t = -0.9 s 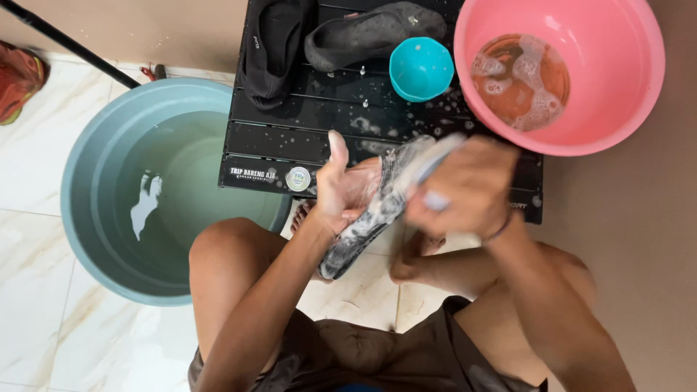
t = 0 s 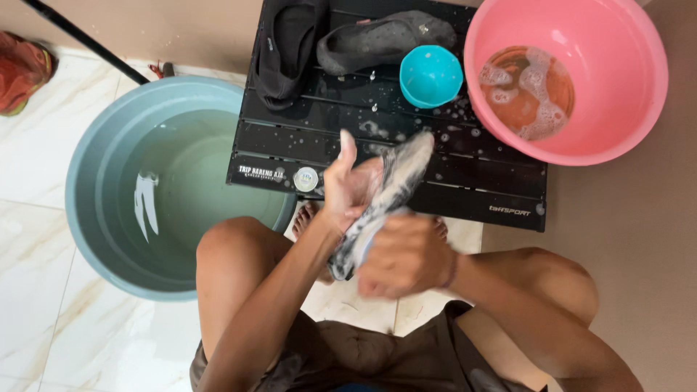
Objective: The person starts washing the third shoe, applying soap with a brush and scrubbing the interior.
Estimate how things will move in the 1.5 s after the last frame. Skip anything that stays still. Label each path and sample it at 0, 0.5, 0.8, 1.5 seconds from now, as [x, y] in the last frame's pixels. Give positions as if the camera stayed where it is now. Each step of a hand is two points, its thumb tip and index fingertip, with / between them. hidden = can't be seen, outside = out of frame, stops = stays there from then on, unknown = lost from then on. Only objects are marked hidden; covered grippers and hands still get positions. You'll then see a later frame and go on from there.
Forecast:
soapy black slip-on shoe: [381, 205] [391, 200] [377, 196] [350, 161]
pale blue scrub brush with white bristles: [372, 237] [378, 227] [454, 167] [458, 137]
left hand: [339, 129]/[413, 169] [363, 156]/[408, 179] [418, 205]/[402, 197] [380, 185]/[383, 187]
right hand: [358, 275]/[378, 272] [357, 262]/[383, 272] [441, 169]/[474, 190] [464, 105]/[478, 137]

